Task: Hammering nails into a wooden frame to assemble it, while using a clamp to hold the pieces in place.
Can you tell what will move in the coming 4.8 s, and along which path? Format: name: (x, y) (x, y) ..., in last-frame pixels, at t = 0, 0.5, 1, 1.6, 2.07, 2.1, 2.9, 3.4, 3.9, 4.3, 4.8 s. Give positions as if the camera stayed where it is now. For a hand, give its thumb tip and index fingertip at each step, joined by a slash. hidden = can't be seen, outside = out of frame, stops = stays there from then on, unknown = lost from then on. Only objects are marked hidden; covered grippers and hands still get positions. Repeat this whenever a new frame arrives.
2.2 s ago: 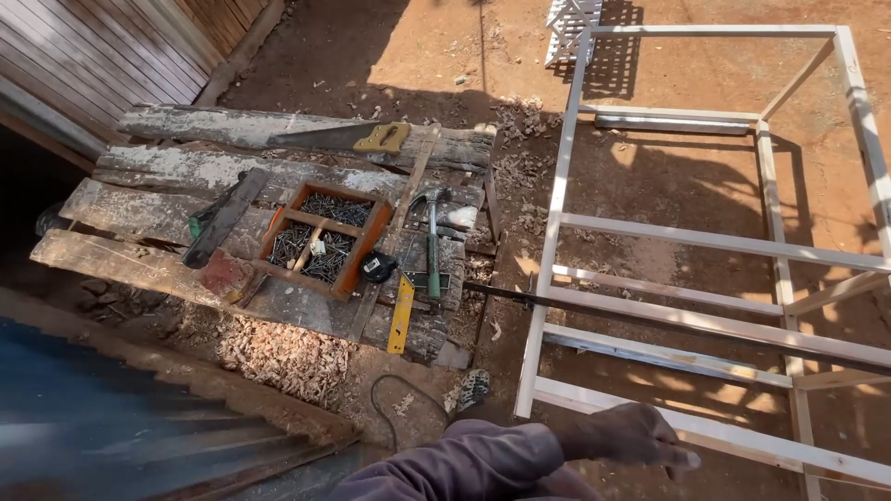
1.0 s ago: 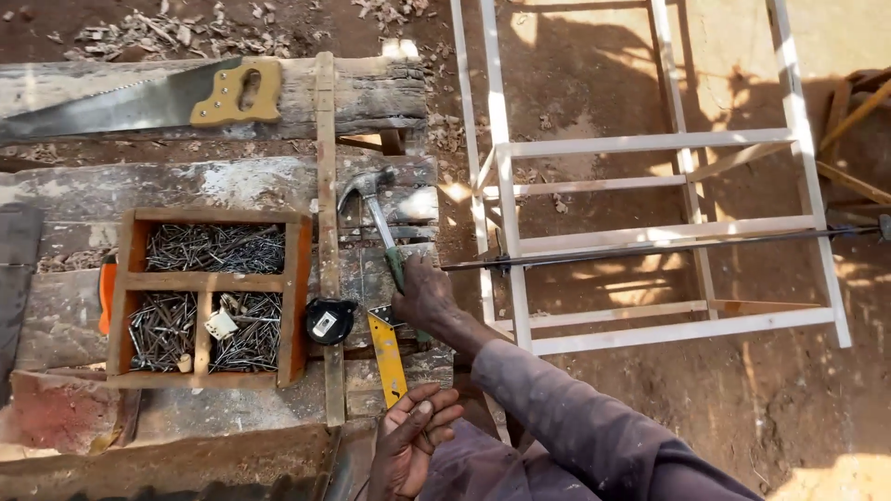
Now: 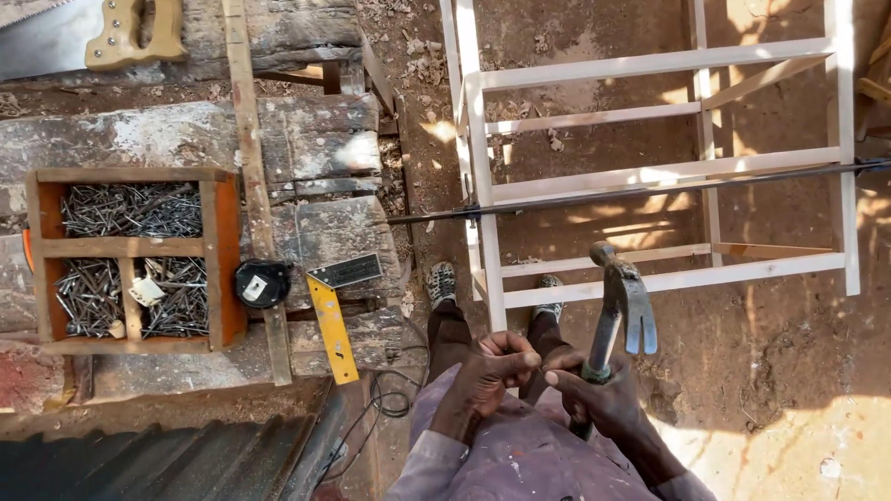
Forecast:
claw hammer with green grip: (607, 331) (699, 323) (657, 284) (582, 263) (580, 272) (579, 272) (576, 270) (575, 270) (570, 253) (540, 210) (527, 207)
left hand: (538, 360)/(527, 361) (655, 358)/(648, 360) (618, 313)/(610, 315) (501, 214)/(502, 215) (488, 182)/(486, 181) (489, 184)/(488, 182) (495, 186)/(496, 186) (496, 187)/(496, 186) (492, 187)/(494, 185) stops
right hand: (549, 373)/(550, 376) (656, 362)/(659, 367) (616, 318)/(618, 323) (557, 289)/(562, 296) (558, 301)/(561, 306) (557, 301)/(560, 305) (556, 297)/(559, 304) (556, 296)/(557, 303) (558, 283)/(559, 283) (547, 228)/(544, 244) (534, 228)/(538, 244)

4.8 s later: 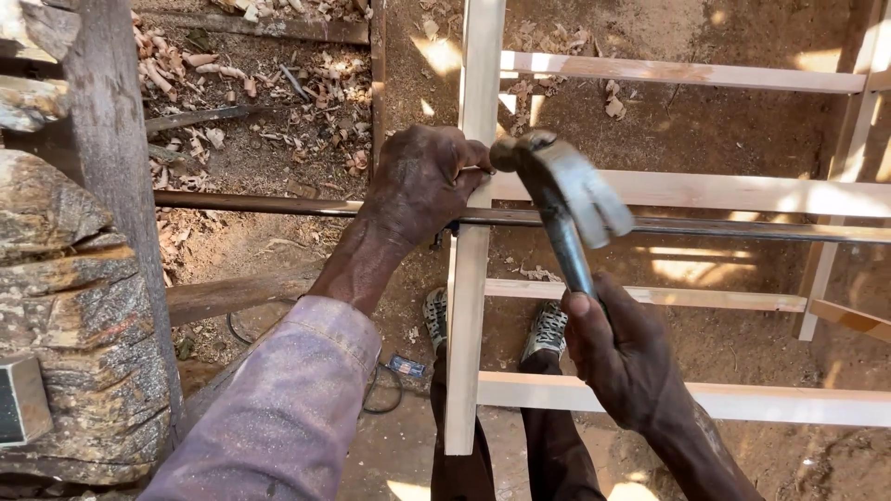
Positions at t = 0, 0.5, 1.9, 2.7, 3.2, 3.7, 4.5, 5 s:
claw hammer with green grip: (568, 250) (559, 256) (591, 242) (621, 262) (730, 349) (755, 372) (715, 347) (708, 348)
left hand: (486, 172)/(486, 172) (457, 153)/(467, 144) (447, 151)/(459, 146) (442, 135)/(445, 136) (479, 233)/(499, 201) (691, 386)/(687, 319) (660, 378)/(653, 385) (685, 415)/(677, 396)
right hand: (573, 297)/(571, 330) (561, 292)/(552, 326) (589, 270)/(578, 324) (616, 307)/(599, 353) (657, 395)/(663, 409) (695, 416)/(694, 411) (668, 396)/(677, 399) (666, 393)/(687, 419)

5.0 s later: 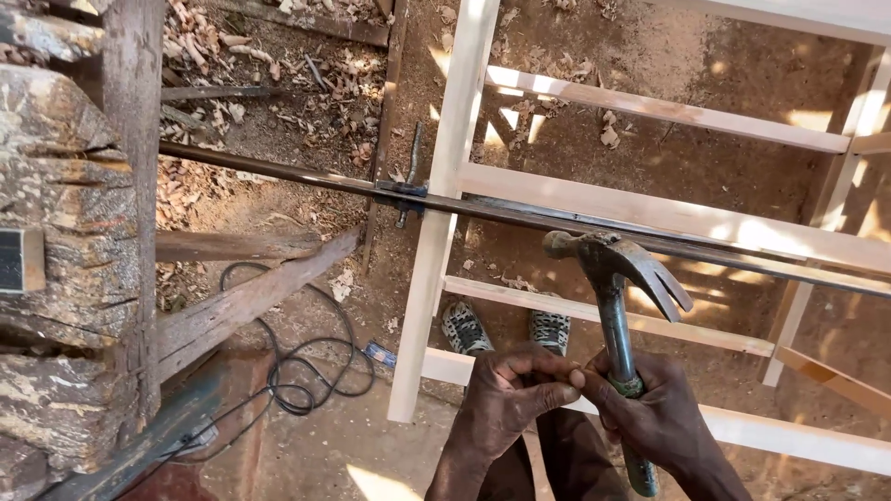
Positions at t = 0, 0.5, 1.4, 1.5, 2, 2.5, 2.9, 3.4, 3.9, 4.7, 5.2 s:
claw hammer with green grip: (617, 341) (622, 355) (596, 367) (596, 365) (592, 359) (592, 353) (587, 313) (555, 253) (524, 234) (533, 236) (543, 193)
left hand: (581, 392)/(578, 376) (488, 297)/(483, 294) (454, 171)/(456, 167) (455, 170)/(456, 167) (459, 172)/(462, 166) (455, 176)/(462, 173) (456, 180)/(459, 176) (447, 172)/(452, 171) (443, 172)/(450, 170) (417, 109)/(424, 119) (388, 87)/(394, 102)
right hand: (574, 375)/(590, 402) (585, 380)/(617, 428) (570, 391)/(585, 428) (570, 391)/(581, 425) (565, 384)/(585, 420) (563, 380)/(591, 416) (563, 343)/(589, 381) (563, 309)/(560, 338) (540, 289)/(550, 312) (538, 291)/(548, 318) (572, 222)/(625, 239)

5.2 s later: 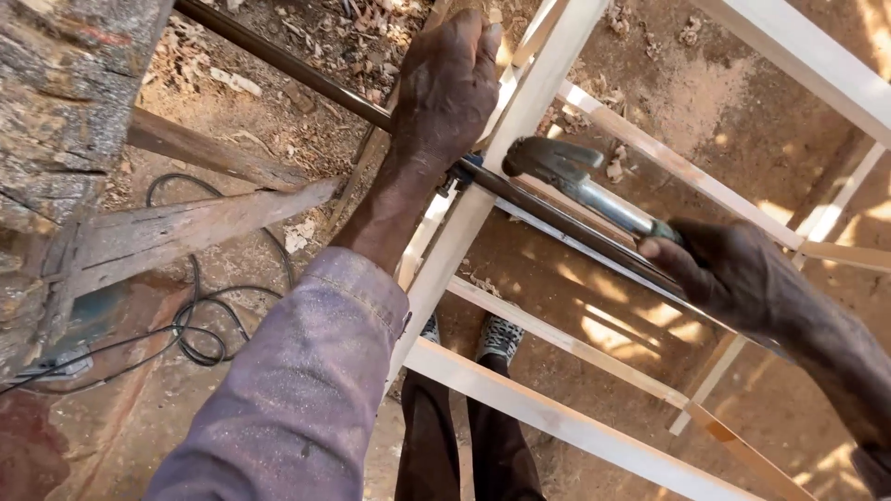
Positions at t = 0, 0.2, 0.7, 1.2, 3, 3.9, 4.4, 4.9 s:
claw hammer with green grip: (615, 209) (677, 195) (611, 202) (632, 182) outside outside outside outside
left hand: (492, 25)/(485, 47) (490, 31)/(486, 52) (484, 50)/(479, 39) (484, 51)/(480, 47) (660, 420)/(686, 395) outside outside outside
right hand: (646, 251)/(687, 283) (697, 253)/(670, 277) (642, 239)/(672, 250) (670, 220)/(690, 241) outside outside outside outside

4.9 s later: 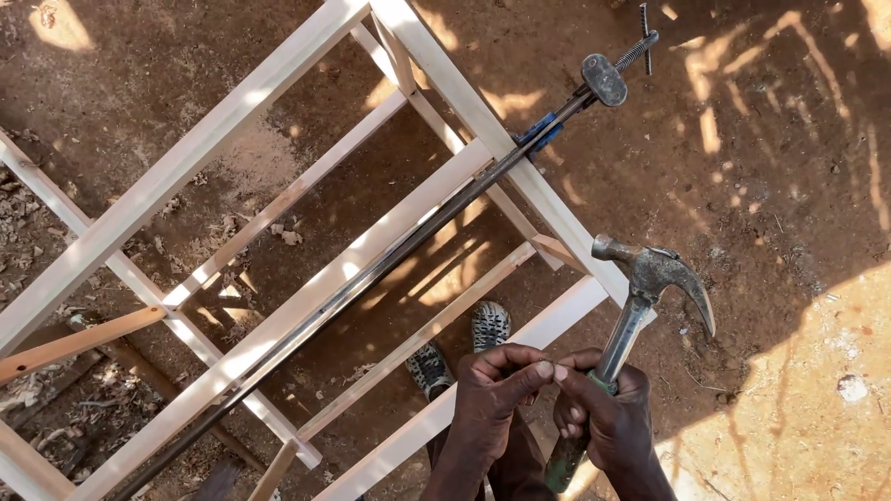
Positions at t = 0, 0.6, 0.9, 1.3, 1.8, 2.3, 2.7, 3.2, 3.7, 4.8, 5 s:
claw hammer with green grip: (620, 348) (594, 329) (591, 337) (595, 326) (593, 219) (535, 187) (529, 185) (522, 178) (560, 158) (563, 156) (533, 148)
small steel nail: (553, 370) (473, 131) (476, 123) (479, 131) (483, 136) (478, 136) (478, 134) hidden hidden hidden hidden
left hand: (549, 367)/(548, 362) (476, 129)/(476, 126) (476, 119)/(478, 119) (476, 126)/(480, 123) (482, 129)/(483, 127) (478, 131)/(483, 125) (480, 130)/(483, 124) (451, 120)/(462, 117) (446, 118)/(460, 120) stops
right hand: (557, 370)/(557, 371) (546, 351)/(547, 355) (548, 361)/(552, 364) (551, 345)/(554, 350) (566, 263)/(565, 238) (549, 215)/(553, 248) (542, 214)/(547, 243) (536, 209)/(544, 237) (552, 205)/(557, 239) (561, 195)/(575, 241) (551, 183)/(575, 222)

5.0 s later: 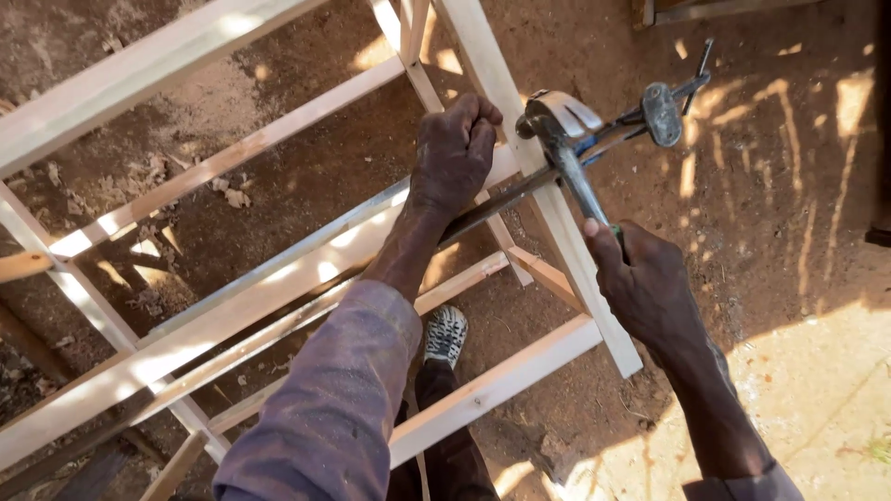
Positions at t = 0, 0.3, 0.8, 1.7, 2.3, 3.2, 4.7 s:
claw hammer with green grip: (581, 188) (672, 238) (722, 148) (624, 71) (594, 49) outside (627, 7)
left hand: (481, 125)/(496, 131) (479, 123)/(493, 132) (466, 121)/(466, 136) (452, 110)/(461, 121) (437, 97)/(445, 116) (632, 129)/(591, 86) (665, 65)/(654, 58)
right hand: (596, 232)/(609, 278) (677, 288)/(634, 329) (755, 187)/(766, 230) (667, 81)/(684, 61) (625, 48)/(649, 16) (694, 80)/(688, 77) (649, 66)/(648, 71)

